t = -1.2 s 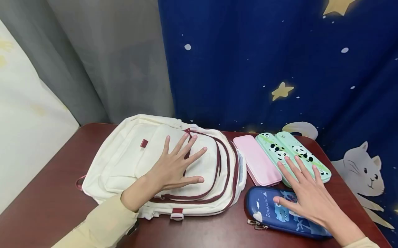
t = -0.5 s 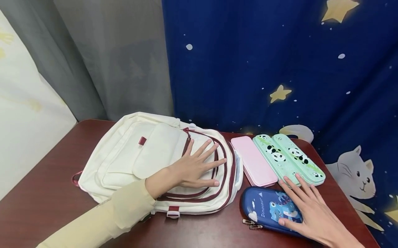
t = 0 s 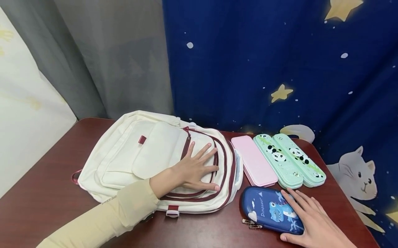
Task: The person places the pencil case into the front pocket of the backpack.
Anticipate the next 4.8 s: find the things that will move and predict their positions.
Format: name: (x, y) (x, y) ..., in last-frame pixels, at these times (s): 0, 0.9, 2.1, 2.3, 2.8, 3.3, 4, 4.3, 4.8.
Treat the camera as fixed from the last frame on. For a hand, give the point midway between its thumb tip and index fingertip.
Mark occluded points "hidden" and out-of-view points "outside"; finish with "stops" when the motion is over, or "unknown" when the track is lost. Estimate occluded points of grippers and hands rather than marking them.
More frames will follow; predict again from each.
blue dinosaur pencil case: (275, 210) (276, 211) (278, 206) (274, 201) (256, 190) (233, 177) (209, 176) (205, 176) (196, 175)
left hand: (215, 179) (211, 175) (185, 165) (181, 164) (174, 163) (171, 163) (161, 166) (157, 162) (155, 157)
right hand: (277, 212) (285, 214) (287, 211) (281, 204) (265, 192) (243, 182) (217, 180) (211, 178) (198, 177)

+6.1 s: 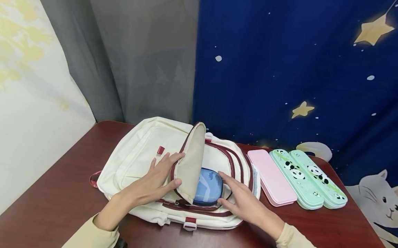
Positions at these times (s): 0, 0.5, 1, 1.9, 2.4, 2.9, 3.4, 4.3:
pink pencil case: (272, 176) (272, 176) (272, 176) (270, 175) (271, 177) (279, 193) (279, 195) (281, 168)
right hand: (215, 187) (204, 183) (216, 179) (269, 184) (269, 190) (276, 213) (278, 214) (292, 181)

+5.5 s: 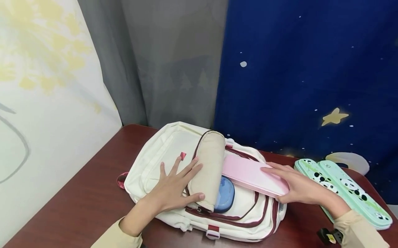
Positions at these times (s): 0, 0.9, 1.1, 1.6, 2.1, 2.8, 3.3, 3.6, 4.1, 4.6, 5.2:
pink pencil case: (252, 176) (240, 171) (241, 171) (241, 170) (236, 168) (233, 167) (227, 164) (227, 164) (227, 163) stops
right hand: (266, 185) (251, 177) (260, 175) (260, 179) (248, 174) (238, 171) (227, 166) (230, 164) (229, 167) (230, 167) (299, 175)

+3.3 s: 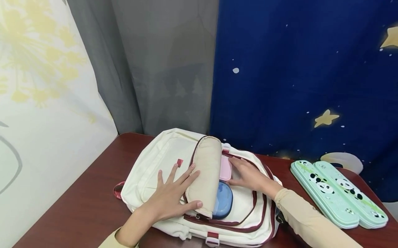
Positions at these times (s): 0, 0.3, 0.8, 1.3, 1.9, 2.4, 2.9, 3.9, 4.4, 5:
right hand: (225, 170) (228, 169) (226, 171) (228, 171) (296, 176) (326, 198) (326, 203) (318, 205) (318, 205) (322, 202)

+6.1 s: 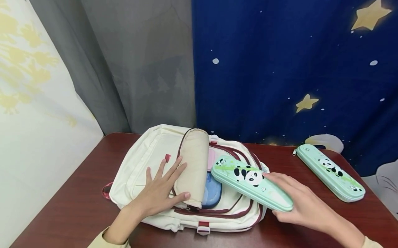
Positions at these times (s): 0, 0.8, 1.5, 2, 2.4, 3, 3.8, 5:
mint green panda pencil case: (252, 183) (244, 184) (238, 184) (235, 183) (233, 183) (229, 182) (232, 182) (235, 182)
right hand: (266, 194) (258, 196) (254, 195) (251, 193) (248, 192) (245, 191) (248, 186) (262, 190)

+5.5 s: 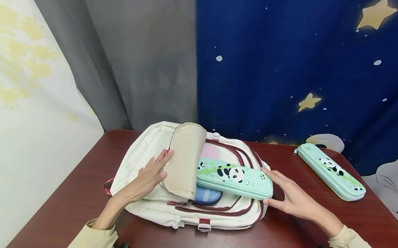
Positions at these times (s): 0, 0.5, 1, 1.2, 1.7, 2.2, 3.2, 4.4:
mint green panda pencil case: (233, 178) (230, 181) (241, 181) (249, 172) (239, 164) (236, 168) (227, 179) (221, 181)
right hand: (259, 185) (256, 189) (257, 186) (264, 179) (253, 172) (250, 179) (243, 187) (232, 187)

